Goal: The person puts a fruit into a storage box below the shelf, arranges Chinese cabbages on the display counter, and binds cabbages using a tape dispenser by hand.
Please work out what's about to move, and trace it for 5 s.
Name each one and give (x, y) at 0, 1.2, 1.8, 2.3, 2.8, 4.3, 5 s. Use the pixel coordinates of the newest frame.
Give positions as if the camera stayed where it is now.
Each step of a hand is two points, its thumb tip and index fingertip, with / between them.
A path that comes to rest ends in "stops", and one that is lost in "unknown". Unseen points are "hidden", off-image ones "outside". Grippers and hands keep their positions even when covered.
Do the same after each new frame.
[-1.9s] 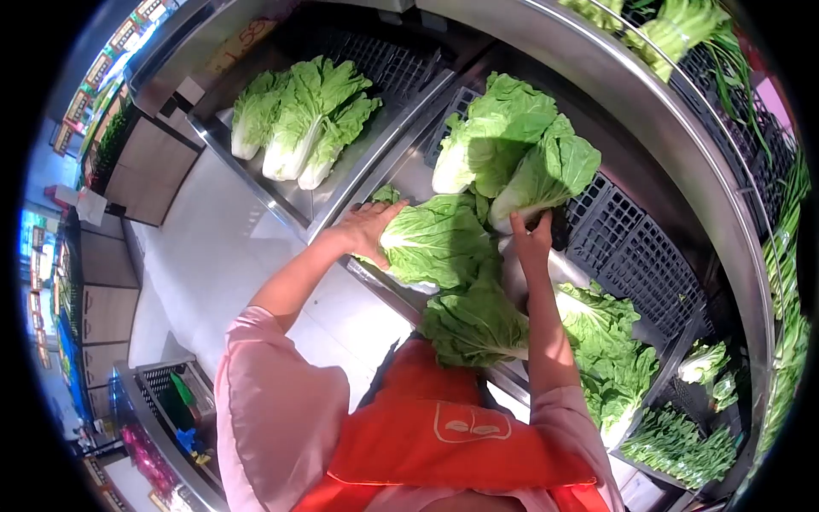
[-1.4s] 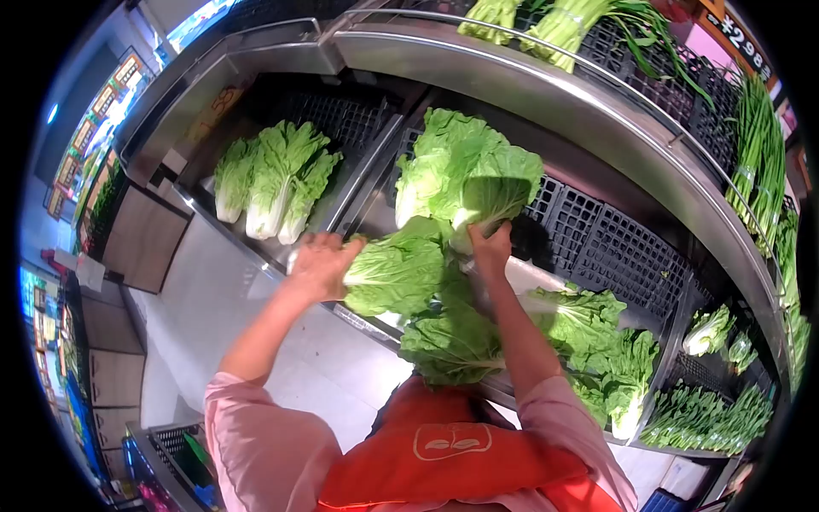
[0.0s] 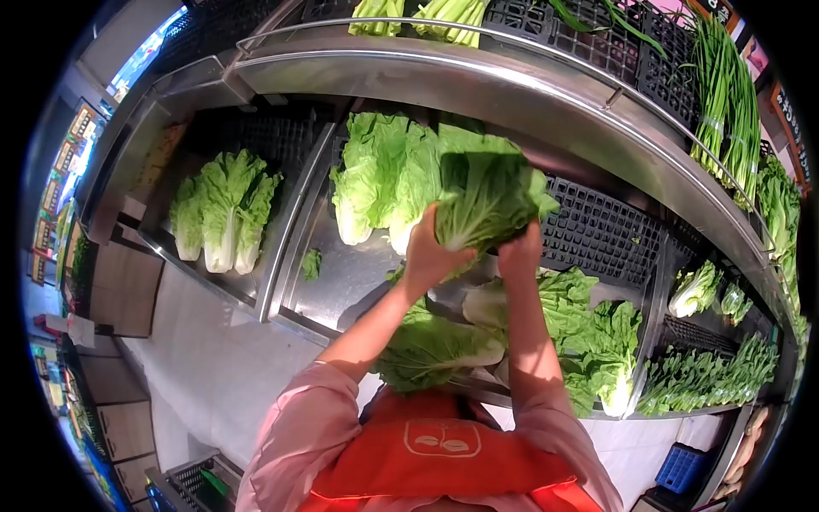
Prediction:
Chinese cabbage: (486, 195) (492, 210) stops
Chinese cabbage: (544, 301) (528, 302) (529, 300) (537, 299) (536, 295) (535, 217) (540, 228)
Chinese cabbage: (612, 356) (612, 356) (612, 356) (612, 356) (612, 356) (608, 349) (663, 334)
left hand: (473, 255)/(438, 204) (515, 311)/(519, 277) (503, 323)/(509, 272) (531, 298)/(523, 272) (525, 298)/(518, 274) (561, 308)/(574, 302) (543, 313)/(556, 302)
right hand: (529, 214)/(517, 202) (565, 349)/(569, 336) (539, 324)/(537, 322) (532, 327)/(542, 323) (536, 290)/(547, 298) (601, 402)/(640, 360) (687, 351)/(672, 336)

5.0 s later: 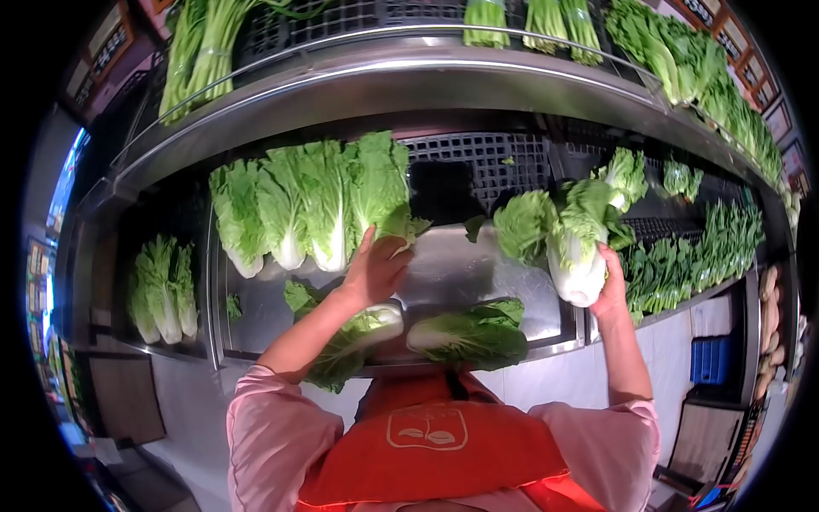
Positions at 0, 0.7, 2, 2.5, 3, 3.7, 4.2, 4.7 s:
Chinese cabbage: (572, 241) (480, 213) (432, 194) stops
Chinese cabbage: (468, 335) (468, 335) (468, 335) (460, 335) (478, 332) (481, 179) (498, 181) (489, 176)
left hand: (403, 270)/(410, 256) (451, 190)/(458, 193) (402, 210)/(417, 199) (411, 270)/(416, 216) (451, 357)/(454, 315) (508, 219)/(469, 207) (520, 214)/(477, 200) (525, 220)/(518, 203)
right hand: (602, 247)/(580, 238) (462, 249)/(479, 227) (457, 268)/(472, 232) (473, 345)/(479, 320) (487, 362)/(487, 353) (493, 197)/(495, 176) (610, 179)/(646, 195) (623, 177)/(642, 190)

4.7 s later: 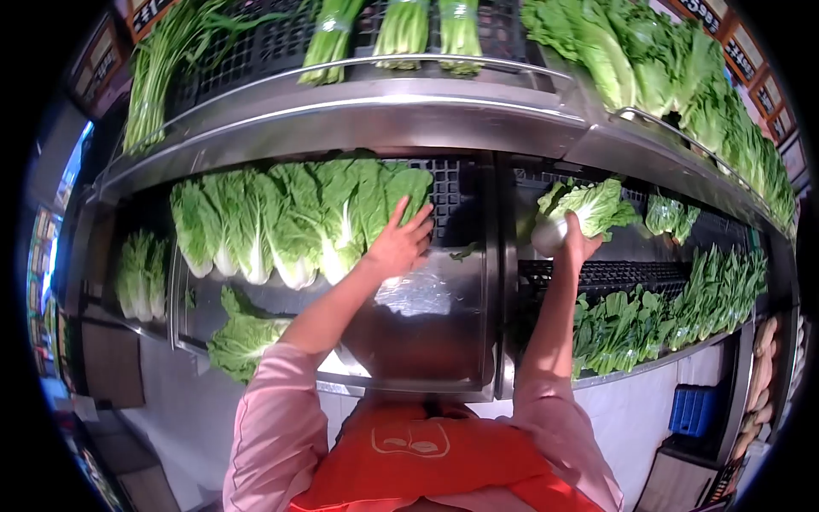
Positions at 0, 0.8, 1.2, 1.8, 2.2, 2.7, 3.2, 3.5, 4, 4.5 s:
Chinese cabbage: (247, 339) (247, 339) (239, 343) (183, 336) (186, 293) (184, 262) (198, 258) (208, 263) stops
Chinese cabbage: (390, 207) (386, 226) stops
Chinese cabbage: (582, 212) (439, 209) (438, 217) (440, 226) stops
left hand: (424, 258)/(421, 239) (343, 336)/(342, 309) (284, 357)/(285, 318) (200, 379)/(194, 372) (199, 354)/(202, 353) (186, 318)/(190, 321) (208, 310)/(211, 310) (216, 310)/(221, 308) (216, 403)/(215, 389) (232, 440)/(236, 436)
right hand: (568, 214)/(599, 230) (407, 261)/(452, 218) (406, 278)/(443, 245) (230, 307)/(222, 315) (205, 301)/(211, 287) (204, 278)/(212, 260) (194, 277)/(212, 267) (204, 289)/(218, 284) (250, 340)/(257, 327) (325, 462)/(337, 463)

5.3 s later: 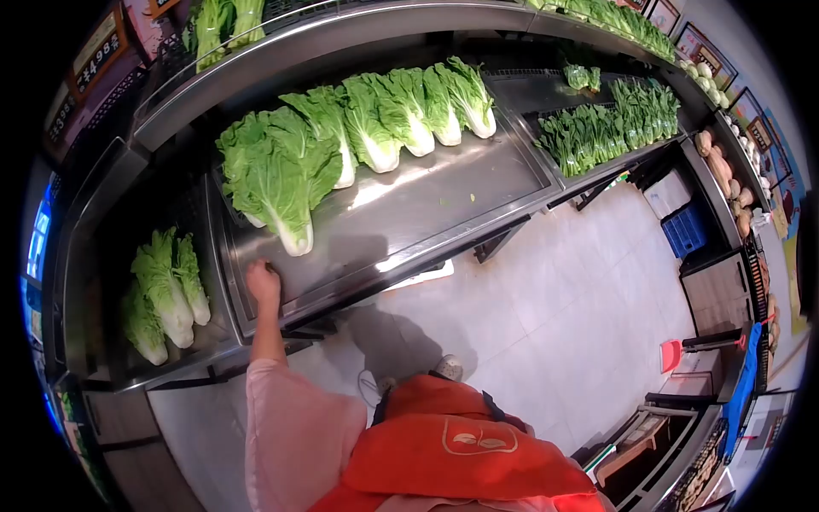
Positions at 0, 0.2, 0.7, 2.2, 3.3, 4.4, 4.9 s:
small green leaf scrap: (267, 268) (306, 260) (384, 239) hidden hidden hidden hidden
left hand: (272, 269)/(269, 259) (313, 260)/(301, 255) (391, 238)/(383, 224) (412, 286)/(411, 287) (554, 273)/(548, 275) (660, 216)/(656, 218) (670, 192)/(666, 194)
right hand: (499, 430)/(500, 430) (516, 416)/(517, 416) (510, 410)/(508, 413) (484, 418)/(482, 422) (606, 327)/(598, 336) (670, 265)/(665, 274) (694, 216)/(690, 221)

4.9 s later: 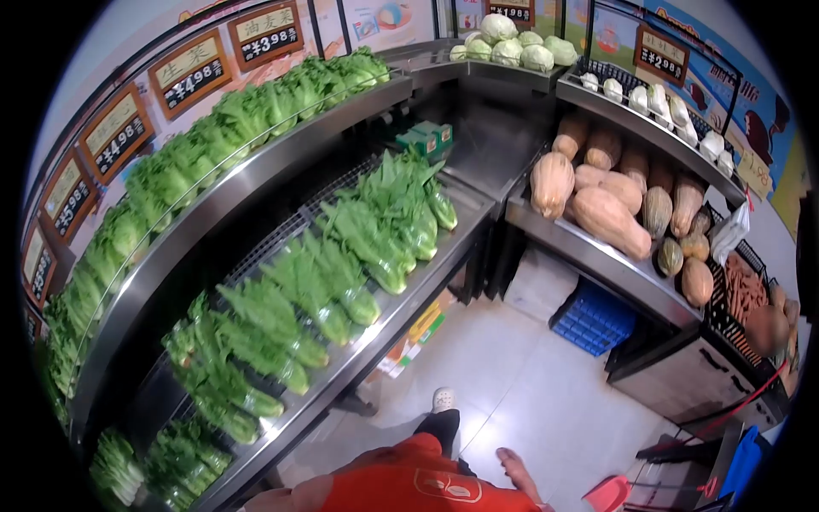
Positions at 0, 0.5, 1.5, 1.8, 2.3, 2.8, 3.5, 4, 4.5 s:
green tape dispenser: (416, 143) (416, 143) (416, 143) (422, 135) (449, 126) (475, 129) (373, 351) outside outside
left hand: (402, 446)/(404, 441) (442, 339)/(444, 337) (452, 287)/(443, 293) (449, 264)/(439, 269) (454, 145)/(464, 149) (488, 131)/(487, 136) (441, 350)/(403, 354) outside outside
right hand: (497, 453)/(498, 452) (512, 311)/(513, 309) (420, 145)/(433, 132) (426, 136)/(437, 126) (463, 124)/(478, 109) (503, 131)/(512, 112) (487, 333)/(447, 259) outside outside

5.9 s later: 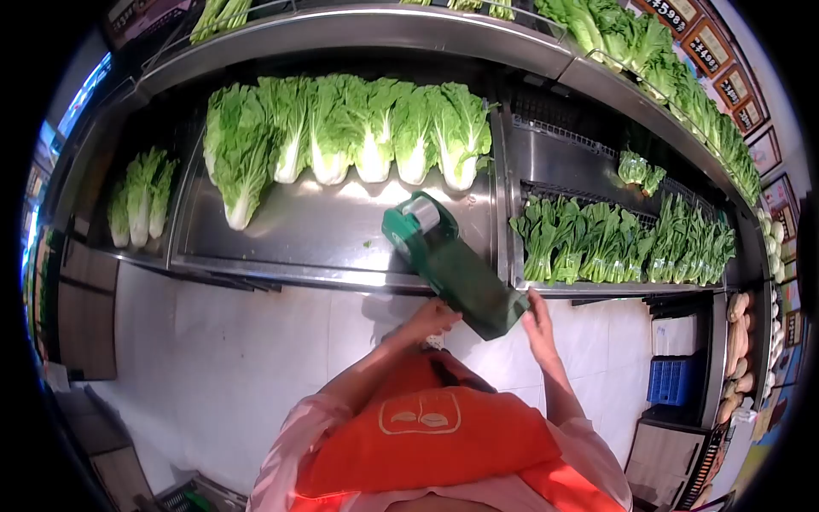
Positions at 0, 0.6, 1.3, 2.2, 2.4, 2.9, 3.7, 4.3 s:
Chinese cabbage: (459, 136) (462, 129) (482, 139) (380, 384) (369, 438) (388, 443) (421, 404) (414, 403)
left hand: (460, 317)/(452, 307) (482, 173)/(439, 161) (490, 151)/(470, 151) (376, 436)/(378, 402) (358, 461)/(347, 453) (351, 455)/(354, 455) (413, 431)/(406, 418) (424, 419)/(417, 405)
right hand: (518, 316)/(533, 286) (471, 244)/(462, 230) (505, 201)/(494, 195) (422, 371)/(374, 365) (402, 428)/(368, 416) (414, 438)/(385, 423) (443, 393)/(414, 390) (425, 404)/(414, 387)

